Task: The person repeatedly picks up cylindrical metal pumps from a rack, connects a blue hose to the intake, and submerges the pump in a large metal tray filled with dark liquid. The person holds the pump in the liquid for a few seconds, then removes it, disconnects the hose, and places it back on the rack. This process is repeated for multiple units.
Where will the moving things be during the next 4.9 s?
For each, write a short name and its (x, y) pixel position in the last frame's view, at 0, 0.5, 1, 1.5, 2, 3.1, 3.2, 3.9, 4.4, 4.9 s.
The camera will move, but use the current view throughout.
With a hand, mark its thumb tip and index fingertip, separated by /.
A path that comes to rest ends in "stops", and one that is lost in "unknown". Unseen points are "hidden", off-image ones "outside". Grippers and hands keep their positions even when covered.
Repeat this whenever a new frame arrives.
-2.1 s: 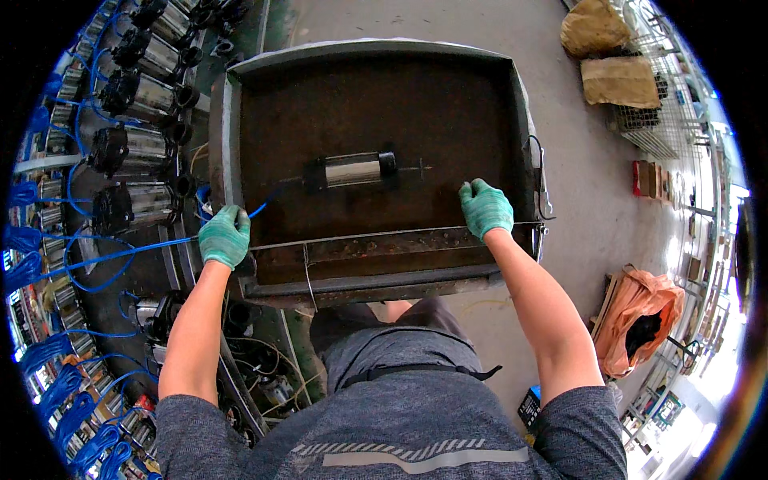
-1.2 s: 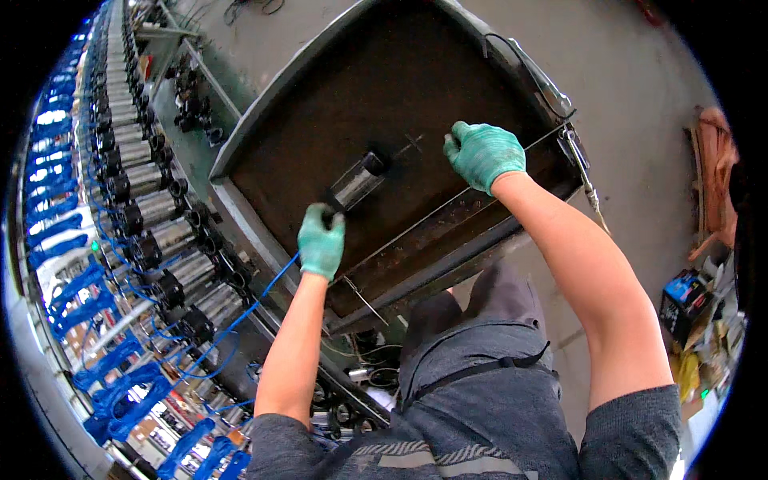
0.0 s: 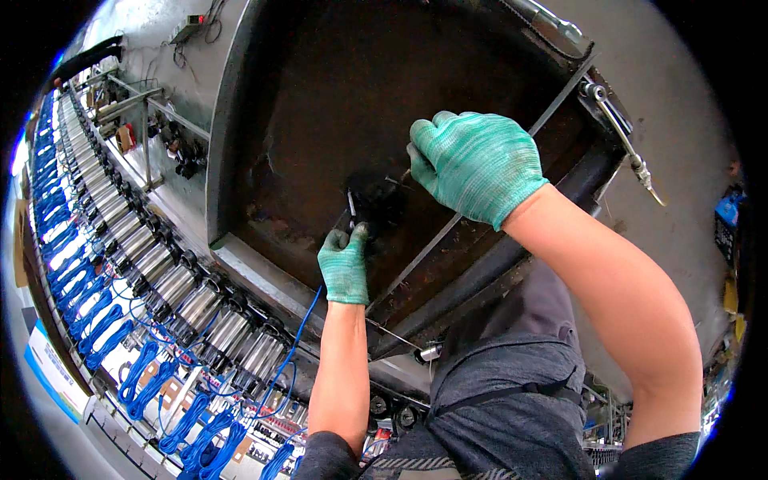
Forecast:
steel pump with black ends and blue cable: (370, 206) (363, 220) (362, 221) (359, 225) (351, 237) (356, 239) (357, 235) (352, 229) stops
T-handle air fitting with brass tip: (395, 182) (396, 194) (386, 203) (382, 214) (388, 225) (392, 228) (392, 226) (391, 222) (390, 222) (383, 221)
left hand: (362, 226)/(353, 244) (358, 242)/(353, 263) (352, 254)/(344, 259) (328, 236)/(336, 237) (342, 262)/(345, 269) (345, 263)/(348, 270) (346, 262)/(349, 269) (342, 260)/(344, 267) (338, 256)/(343, 264) (322, 241)/(328, 245)
right hand: (422, 151)/(433, 145) (425, 158)/(434, 148) (425, 171)/(432, 160) (443, 142)/(447, 123) (507, 125)/(489, 90) (505, 133)/(481, 90) (504, 132)/(481, 89) (497, 120)/(479, 81) (493, 112)/(476, 74) (485, 111)/(471, 77)

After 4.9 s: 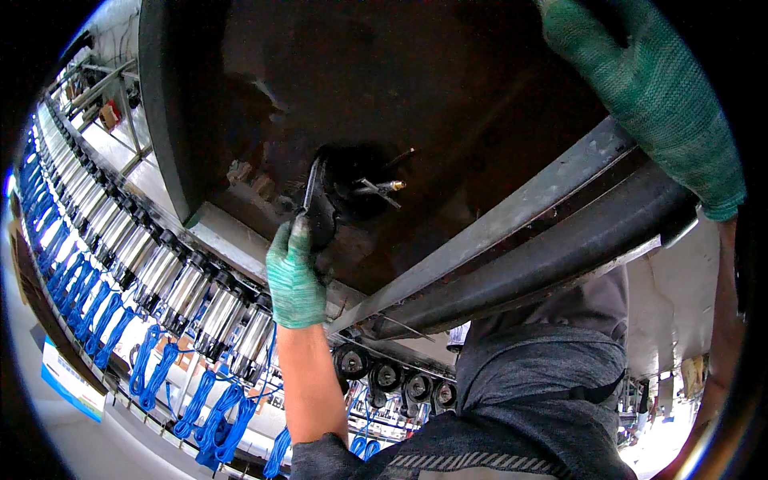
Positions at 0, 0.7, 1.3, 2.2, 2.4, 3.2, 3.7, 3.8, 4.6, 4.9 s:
steel pump with black ends and blue cable: (344, 188) (332, 181) (329, 171) (323, 164) (327, 150) (325, 179) stops
T-handle air fitting with brass tip: (380, 190) (365, 174) (358, 162) (355, 140) (362, 99) stops
left hand: (298, 222)/(310, 220) (278, 184)/(294, 197) (273, 185)/(291, 197) (270, 190)/(291, 194) (281, 182)/(292, 181) (293, 287)/(294, 278) (312, 289)/(321, 283) (311, 289)/(319, 283) (309, 282)/(313, 277) (310, 282)/(315, 276)
right hand: (552, 27)/outside (537, 25)/outside (533, 13)/outside (536, 10)/outside (544, 9)/outside outside outside outside outside outside

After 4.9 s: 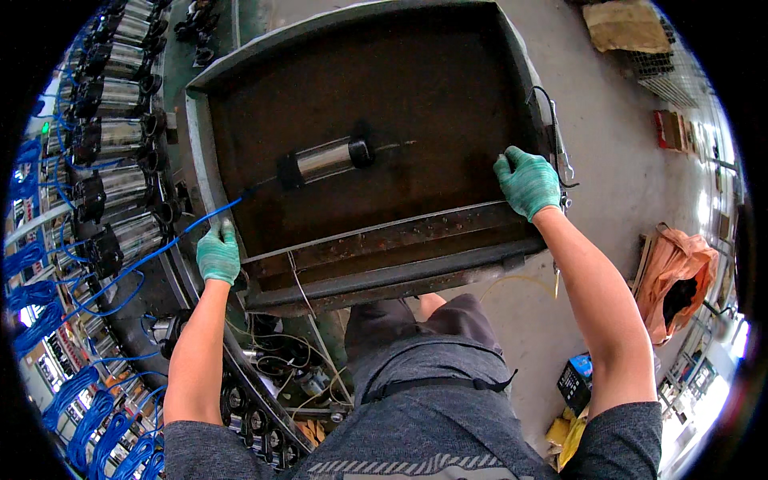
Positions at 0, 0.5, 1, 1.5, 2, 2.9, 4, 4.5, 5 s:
left hand: (227, 220)/(225, 223) (228, 220)/(227, 227) (228, 220)/(226, 223) (227, 220)/(226, 223) (228, 220)/(226, 223) (228, 220)/(227, 223) (236, 223)/(233, 229) (318, 173)/(315, 164) (361, 145)/(356, 145)

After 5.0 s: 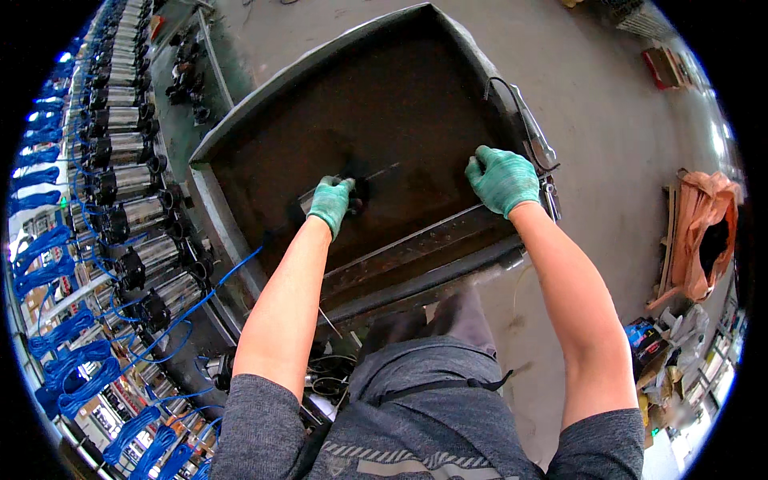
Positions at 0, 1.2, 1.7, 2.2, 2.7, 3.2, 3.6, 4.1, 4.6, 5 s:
steel pump with black ends and blue cable: (330, 199) (298, 308) (349, 297) (359, 299) (362, 300) (355, 294) (365, 290) stops
T-handle air fitting with brass tip: (385, 170) (370, 277) (430, 262) (437, 284) (442, 283) (446, 281) stops
metal T-handle socket wrench: hidden (236, 377) (236, 377) (269, 379) (269, 361) (288, 328) (292, 326) (291, 333) (295, 320) (293, 325)
left hand: (352, 179)/(348, 179) (323, 321)/(299, 338) (410, 306)/(387, 309) (291, 348)/(275, 342) (279, 330)/(272, 320) (286, 301)/(296, 302) (290, 305)/(288, 296) (293, 321)/(291, 310) (290, 311)/(289, 300) (295, 323)/(290, 309)
right hand: (474, 160)/(482, 163) (381, 275)/(377, 258) (432, 258)/(427, 257) (426, 261)/(431, 239) (370, 282)/(378, 269) (359, 275)/(371, 262) (372, 271)/(385, 258) stops

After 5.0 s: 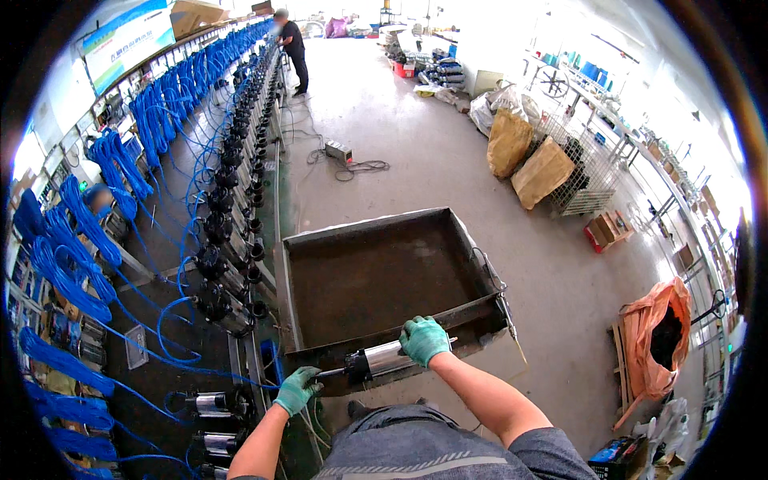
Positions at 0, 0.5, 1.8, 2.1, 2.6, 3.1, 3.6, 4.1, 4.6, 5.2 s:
T-handle air fitting with brass tip: (452, 340) hidden hidden hidden (451, 340) (437, 345) (438, 346) (439, 343) (430, 343) (437, 342)
metal T-handle socket wrench: (325, 373) (323, 374) (301, 365) stops
left hand: (320, 380)/(317, 371) (319, 374)/(320, 368) (282, 359)/(285, 366) (278, 381)/(283, 388) (361, 377)/(345, 347) stops
right hand: (404, 334)/(410, 332) (405, 331)/(410, 330) (405, 332)/(410, 331) (405, 332)/(410, 331) (400, 329)/(404, 324) (451, 346)/(444, 344) (432, 350)/(442, 354) (443, 340)/(437, 339) (441, 349)/(429, 341) (435, 337)/(426, 336)

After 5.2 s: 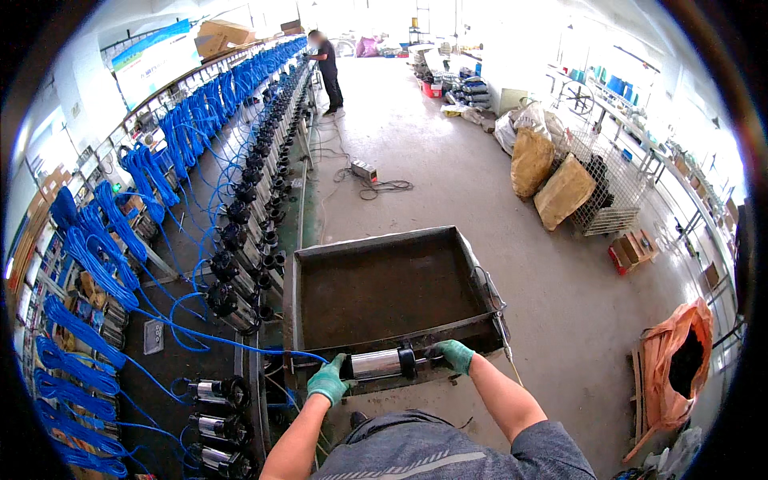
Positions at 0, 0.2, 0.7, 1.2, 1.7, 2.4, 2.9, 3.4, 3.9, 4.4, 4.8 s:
steel pump with black ends and blue cable: (377, 364) (375, 364) (376, 363) (414, 353) (440, 344) (435, 344) (427, 344) (378, 365) (417, 348) (426, 347) (364, 364)
T-handle air fitting with brass tip: (432, 358) (429, 358) (438, 352) (495, 349) (497, 332) hidden hidden hidden hidden hidden hidden
left hand: (355, 384)/(343, 355) (354, 385)/(341, 356) (354, 378)/(341, 354) (304, 333)/(309, 345) (363, 346)/(363, 348) (369, 354)/(369, 351) (369, 353)/(366, 351) (288, 357)/(288, 360) (326, 352)/(325, 351) (348, 347)/(348, 349) (283, 352)/(281, 355)
right hand: (430, 353)/(423, 351) (426, 369)/(416, 361) (440, 349)/(437, 345) (500, 353)/(501, 349) (500, 342)/(502, 338) (476, 421)/(475, 420) (471, 410)/(470, 410) (410, 353)/(411, 342) (452, 347)/(455, 338) (450, 344)/(450, 332) (428, 356)/(416, 336)

